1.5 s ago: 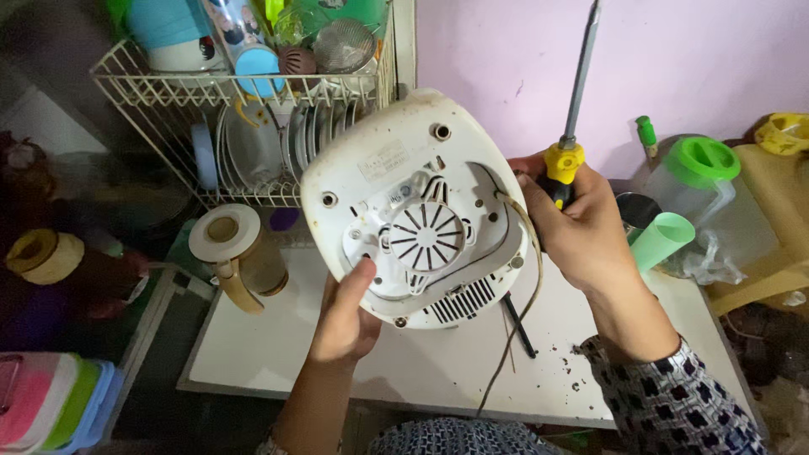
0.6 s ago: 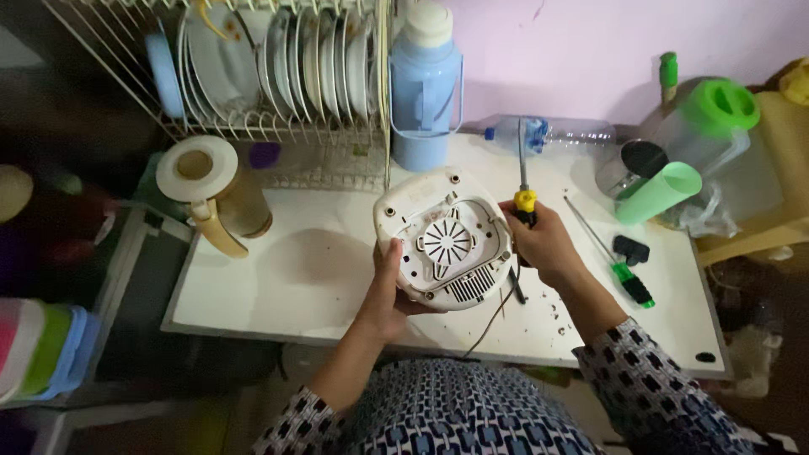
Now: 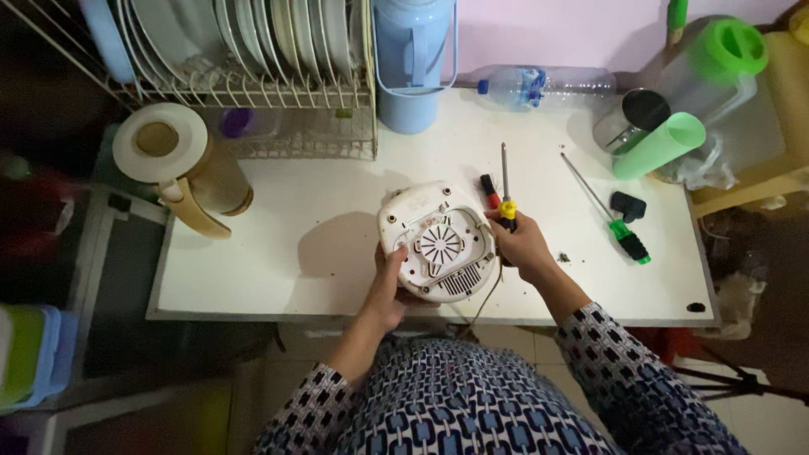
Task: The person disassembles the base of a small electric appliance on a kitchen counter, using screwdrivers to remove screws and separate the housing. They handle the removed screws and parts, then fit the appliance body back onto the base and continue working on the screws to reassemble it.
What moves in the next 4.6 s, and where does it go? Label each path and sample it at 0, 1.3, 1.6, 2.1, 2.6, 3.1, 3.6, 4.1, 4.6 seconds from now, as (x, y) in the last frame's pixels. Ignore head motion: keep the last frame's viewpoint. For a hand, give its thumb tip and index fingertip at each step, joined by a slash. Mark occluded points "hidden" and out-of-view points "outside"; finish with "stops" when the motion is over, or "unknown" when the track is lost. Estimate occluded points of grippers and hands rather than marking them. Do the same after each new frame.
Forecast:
yellow and black screwdriver: (507, 203) (448, 233) (473, 238) (486, 241) (487, 244) (487, 247) (494, 267) (449, 258) (439, 257)
small metal screw: hidden hidden hidden (400, 211) (398, 216) (401, 213) (413, 263) hidden hidden
left hand: (403, 249)/(397, 237) (418, 248)/(424, 242) (396, 231)/(399, 224) (391, 213)/(396, 208) (393, 219)/(399, 210) (403, 223)/(398, 192) (384, 228)/(375, 205) (397, 260)/(382, 231) (395, 262)/(385, 234)
right hand: (489, 222)/(487, 219) (423, 251)/(427, 240) (473, 270)/(472, 232) (500, 266)/(487, 226) (504, 269)/(487, 227) (503, 270)/(491, 230) (519, 285)/(506, 256) (476, 262)/(457, 248) (470, 259)/(441, 245)

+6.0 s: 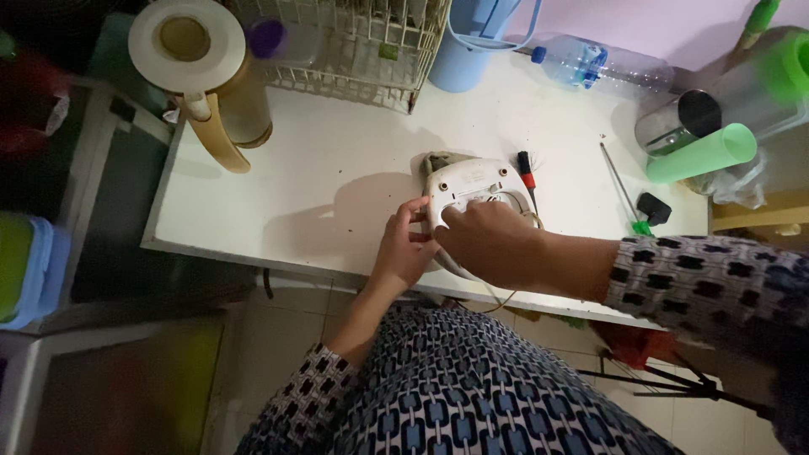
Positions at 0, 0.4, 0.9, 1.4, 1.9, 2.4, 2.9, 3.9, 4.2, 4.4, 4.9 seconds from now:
cream and gray blender base: (475, 192) (475, 191) (467, 207) (476, 220) (482, 222) (493, 223) (491, 223) (477, 224) stops
yellow and black screwdriver: hidden (456, 245) (494, 248) (560, 245) (609, 194) (594, 194) (561, 180) stops
green and black screwdriver: (629, 206) (629, 206) (629, 206) (629, 206) (629, 206) (629, 206) outside (627, 206) (580, 220) (568, 221) (552, 214)
left hand: (439, 237)/(422, 200) (439, 243)/(430, 200) (448, 266)/(449, 224) (447, 266)/(446, 225) (449, 268)/(436, 212) (460, 254)/(447, 200) (446, 234)/(429, 191) (425, 219)/(416, 198) (430, 219)/(423, 194) stops
right hand: (473, 252)/(454, 233) (468, 256)/(470, 230) (488, 268)/(488, 234) (533, 250)/(542, 206) (607, 206)/(605, 205) (569, 214)/(585, 206) (620, 227)/(656, 220) (673, 295)/(688, 225) (651, 308)/(636, 219) (630, 308)/(622, 208) (606, 304)/(597, 192)

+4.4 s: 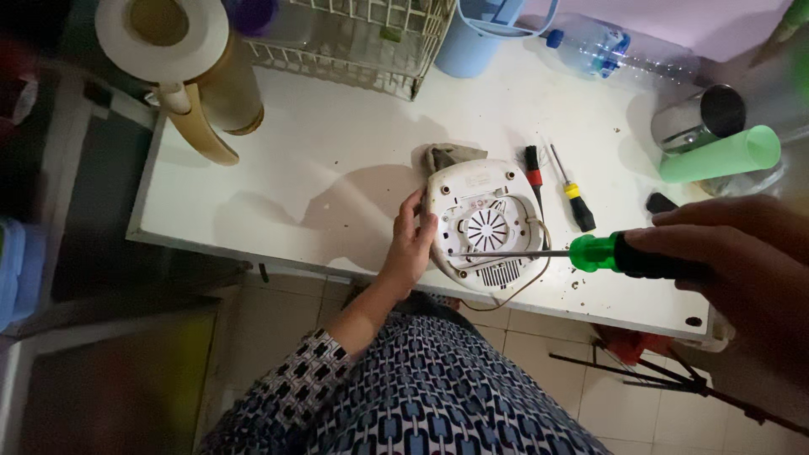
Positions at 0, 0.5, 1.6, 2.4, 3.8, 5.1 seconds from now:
cream and gray blender base: (483, 226) (484, 223) (474, 216) (475, 207) (475, 207) (477, 215)
green and black screwdriver: (584, 254) (550, 258) (444, 333) hidden hidden hidden
left hand: (432, 218)/(422, 192) (433, 215)/(423, 189) (434, 211)/(424, 184) (484, 282)/(477, 231) (480, 258)/(493, 221) (481, 273)/(470, 217)
right hand: (640, 339)/(641, 233) (616, 339)/(617, 220) (526, 287)/(489, 243) (476, 267)/(528, 217) (522, 280)/(535, 244) (498, 269)/(535, 243)

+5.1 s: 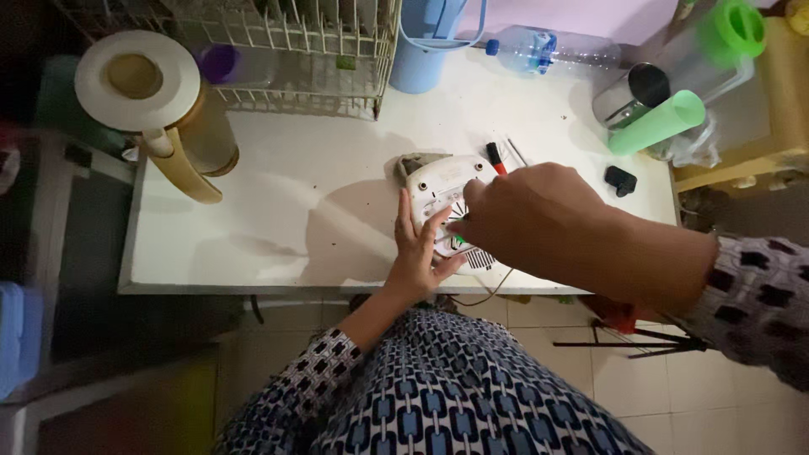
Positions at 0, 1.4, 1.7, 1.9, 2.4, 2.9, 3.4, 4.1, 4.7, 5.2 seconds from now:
green and black screwdriver: (458, 235) (454, 229) (451, 220) (460, 221) (453, 216) (457, 220) (452, 214) (466, 217) (470, 221) (497, 210)
left hand: (464, 258)/(444, 207) (448, 238)/(441, 231) (445, 241)/(432, 229) (445, 233)/(437, 230) (443, 233)/(436, 230) (448, 244)/(435, 228) (445, 239)/(433, 229) (438, 229)/(434, 220) stops
right hand: (473, 239)/(501, 211) (489, 235)/(449, 195) (453, 230)/(496, 207) (461, 253)/(452, 177) (458, 232)/(499, 204) (466, 235)/(498, 210) (462, 231)/(484, 200) (459, 229)/(435, 164) (459, 247)/(417, 174) (458, 214)/(452, 190)

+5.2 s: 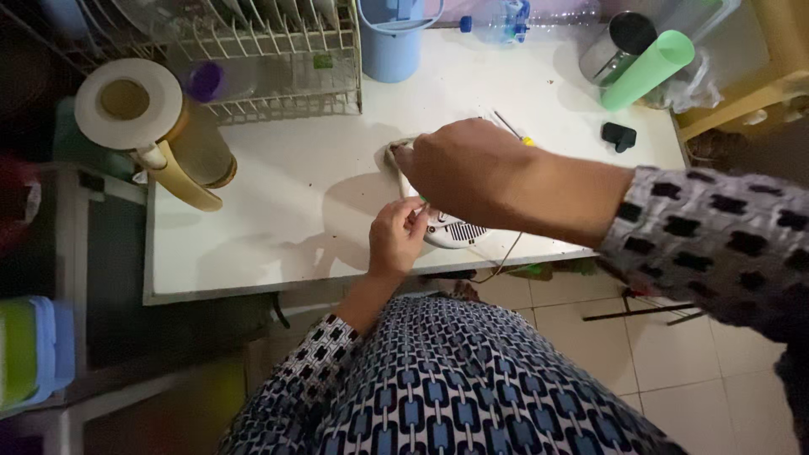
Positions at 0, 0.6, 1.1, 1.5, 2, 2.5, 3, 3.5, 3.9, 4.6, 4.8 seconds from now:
cream and gray blender base: (442, 215) (442, 215) (439, 199) (416, 209) (426, 157) (509, 96) (514, 95) (517, 131) (570, 88) (567, 91) (564, 94)
green and black screwdriver: (460, 178) (489, 165) (601, 202) (590, 191) (598, 174) stops
left hand: (427, 212)/(421, 203) (425, 217)/(408, 187) (408, 227)/(421, 219) (383, 256)/(386, 228) (384, 216)/(370, 174) (408, 200)/(384, 101) (329, 152)/(416, 158) (342, 202)/(401, 160) (535, 180)/(453, 43) (541, 200)/(472, 48) (534, 201)/(451, 56)
right hand: (438, 192)/(430, 168) (539, 168)/(537, 128) (594, 218)/(623, 208) (579, 206)/(609, 197) (528, 141)/(537, 83) (582, 77)/(525, 61) (528, 133)/(569, 30) (509, 180)/(553, 26) (597, 93)/(520, 77) (595, 111)/(518, 88) (595, 111)/(513, 91)

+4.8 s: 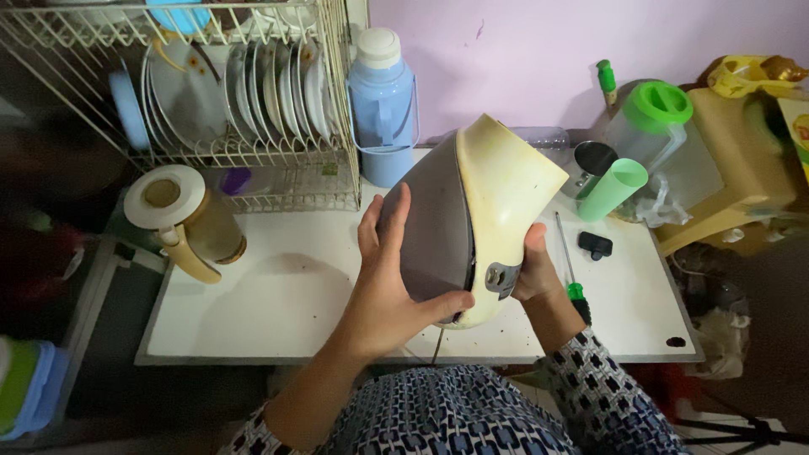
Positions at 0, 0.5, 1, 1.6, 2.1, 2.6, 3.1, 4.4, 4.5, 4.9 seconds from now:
cream and gray blender base: (470, 221) (454, 238) (431, 253) (439, 244) (408, 291) (389, 314) (389, 318) (398, 299) stops
left hand: (470, 304)/(398, 186) (449, 298)/(381, 214) (378, 260)/(369, 238) (384, 268)/(351, 224) (322, 251)/(346, 233) (363, 283)/(356, 243) (357, 293)/(346, 257) (367, 288)/(332, 238) (363, 287)/(330, 239) (356, 276)/(331, 256)
right hand: (543, 230)/(482, 208) (524, 232)/(481, 200) (471, 228)/(459, 210) (517, 234)/(464, 220) (472, 246)/(418, 245) (439, 307)/(425, 271) (433, 333)/(438, 275) (447, 301)/(424, 246) (447, 295)/(421, 244) (441, 271)/(420, 248)

